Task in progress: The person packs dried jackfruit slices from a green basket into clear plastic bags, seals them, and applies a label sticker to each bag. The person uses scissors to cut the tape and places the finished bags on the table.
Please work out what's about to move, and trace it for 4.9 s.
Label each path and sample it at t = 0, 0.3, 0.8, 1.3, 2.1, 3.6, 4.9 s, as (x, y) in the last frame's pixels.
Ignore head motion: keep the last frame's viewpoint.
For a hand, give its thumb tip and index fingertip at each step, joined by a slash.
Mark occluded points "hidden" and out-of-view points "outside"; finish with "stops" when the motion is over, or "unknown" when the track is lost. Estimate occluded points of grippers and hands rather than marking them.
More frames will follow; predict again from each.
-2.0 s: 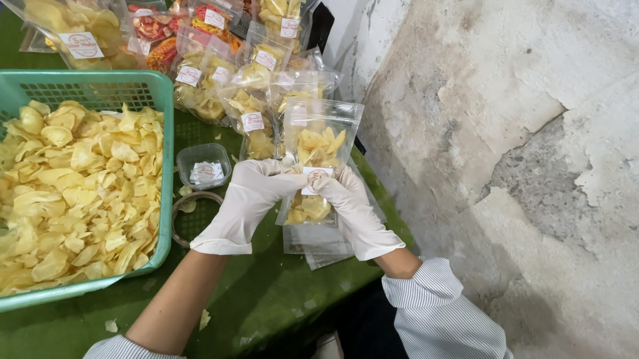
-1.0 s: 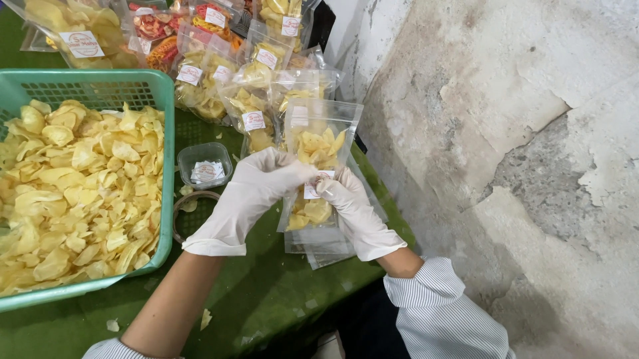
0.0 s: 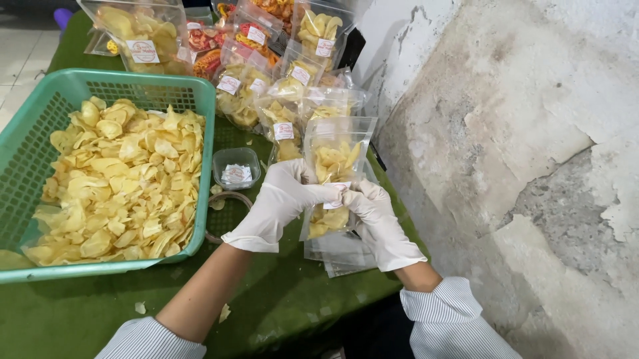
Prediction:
labeled clear bag of jackfruit slices: (333, 178) (333, 174) (381, 124) (325, 110) (313, 116) stops
clear plastic zip bag: hidden hidden (347, 223) (347, 223) (347, 223) (342, 222) (279, 189)
left hand: (338, 193)/(315, 189) (332, 185)/(315, 185) (277, 151)/(280, 153) (278, 148)/(283, 155) (268, 143)/(267, 151) (323, 207)/(307, 204) (349, 238)/(304, 134)
right hand: (338, 192)/(342, 183) (340, 191)/(340, 181) (386, 134)/(390, 141) (329, 117)/(355, 102) (306, 158)/(338, 94) (338, 206)/(343, 199) (315, 171)/(309, 165)

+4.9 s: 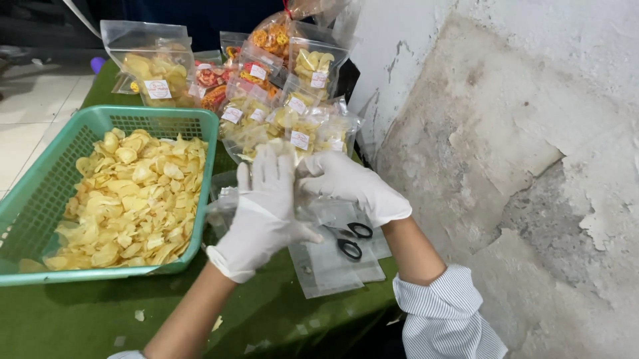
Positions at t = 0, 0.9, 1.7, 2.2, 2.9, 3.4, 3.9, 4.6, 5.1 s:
clear plastic zip bag: (262, 199) (274, 168) (275, 163) (266, 163) (262, 153) (240, 150) (262, 163) (271, 153) (260, 152)
left hand: (326, 244)/(282, 151) (310, 185)/(284, 130) (309, 156)/(294, 168) (303, 151)/(291, 162) (293, 161)/(294, 167) (298, 176)/(300, 189) (289, 177)/(289, 186) (282, 178)/(285, 179) (283, 176)/(292, 178)
right hand: (298, 185)/(293, 180) (291, 178)/(286, 169) (309, 171)/(308, 171) (277, 189)/(281, 170) (285, 178)/(288, 163) (308, 188)/(313, 187) (300, 191)/(312, 187) (281, 195)/(294, 177) (295, 184)/(290, 179)

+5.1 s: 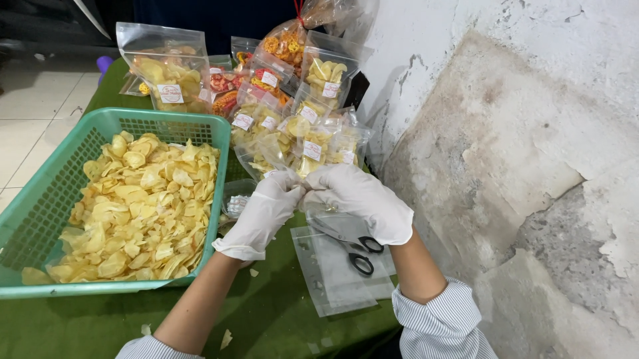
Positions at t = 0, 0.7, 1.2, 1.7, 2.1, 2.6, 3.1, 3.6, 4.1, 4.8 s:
clear plastic zip bag: (285, 168) (284, 169) (281, 169) (281, 169) (281, 170) (281, 169) (281, 168) (276, 168) (268, 162) (292, 180)
left hand: (302, 190)/(311, 193) (304, 186)/(312, 187) (301, 187)/(302, 191) (303, 185)/(293, 202) (299, 186)/(294, 199) (296, 187)/(293, 197) (295, 183)/(295, 194) (295, 185)/(297, 190) (295, 180)/(291, 185) (339, 197)/(309, 133)
right hand: (315, 199)/(309, 193) (317, 192)/(303, 192) (310, 198)/(311, 199) (309, 199)/(323, 197) (309, 203)/(323, 198) (309, 203)/(322, 199) (305, 199)/(316, 199) (302, 189)/(293, 171) (306, 187)/(303, 162) (332, 181)/(311, 175)

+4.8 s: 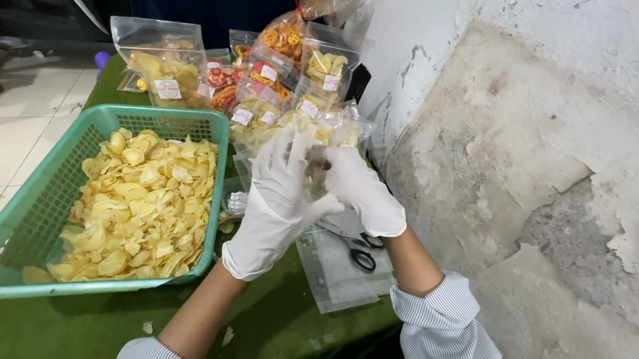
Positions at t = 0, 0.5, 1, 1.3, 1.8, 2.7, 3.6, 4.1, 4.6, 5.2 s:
clear plastic zip bag: (290, 175) (275, 182) (283, 183) (309, 162) (324, 150) (331, 171) (335, 235) (338, 235) (331, 239) (332, 243)
dried jackfruit slice: hidden hidden hidden hidden hidden hidden hidden hidden (164, 177) (300, 167)
left hand: (337, 192)/(306, 126) (327, 184)/(308, 141) (280, 133)/(265, 124) (302, 150)/(246, 130) (349, 200)/(277, 157) (324, 227)/(291, 205) (94, 211)/(107, 210) (99, 210)/(107, 206) (165, 174)/(168, 171) (311, 174)/(304, 170)
right hand: (330, 175)/(309, 169) (303, 165)/(302, 155) (285, 179)/(276, 125) (289, 144)/(274, 115) (351, 125)/(313, 118) (352, 140)/(325, 119) (351, 214)/(325, 206) (354, 213)/(335, 214) (343, 217)/(319, 229) (353, 221)/(347, 218)

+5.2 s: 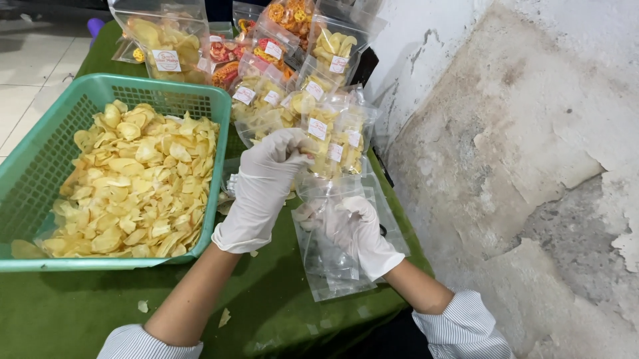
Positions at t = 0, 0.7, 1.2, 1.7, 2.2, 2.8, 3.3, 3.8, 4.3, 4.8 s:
clear plastic zip bag: (332, 229) (328, 222) (327, 223) (328, 223) (333, 223) (334, 226) (330, 219) (296, 207) (303, 206) (304, 208)
dried jackfruit slice: (308, 150) (328, 260) (326, 261) (327, 262) (330, 262) (331, 263) (325, 257) (288, 243) (294, 244) (294, 246)
dried jackfruit slice: hidden hidden hidden hidden hidden hidden hidden (243, 129) (294, 142) (304, 167)
left hand: (318, 157)/(312, 152) (352, 246)/(365, 241) unknown
right hand: (354, 209)/(349, 206) (330, 194)/(319, 204) (344, 202)/(309, 181) (344, 202)/(310, 197) (345, 201)/(316, 208) (348, 203)/(314, 213) (342, 196)/(310, 206) (307, 194)/(274, 155) (317, 196)/(288, 168) (310, 167)/(290, 165)

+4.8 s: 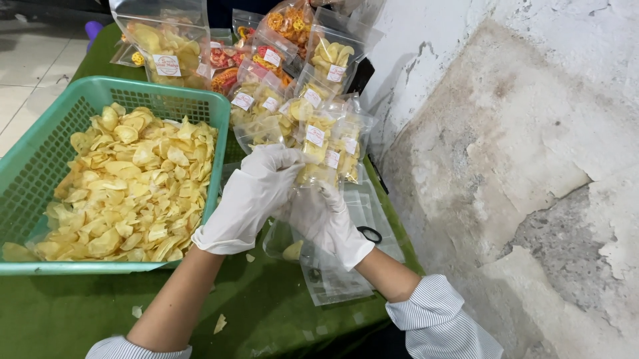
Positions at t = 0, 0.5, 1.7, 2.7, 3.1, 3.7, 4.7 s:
dried jackfruit slice: (293, 250) (291, 252) (303, 244) stops
dried jackfruit slice: (303, 173) (283, 249) (285, 240) stops
left hand: (299, 165)/(305, 167) (309, 174)/(310, 169) (177, 170)/(183, 156) (200, 151)/(207, 138) (196, 144)/(196, 144) (199, 145)/(194, 146) (201, 146)/(200, 140)
right hand: (310, 173)/(290, 170) (327, 173)/(298, 168) (351, 168)/(291, 166) (349, 164)/(291, 166) (351, 160)/(286, 165) (347, 172)/(296, 175) (348, 170)/(297, 174)

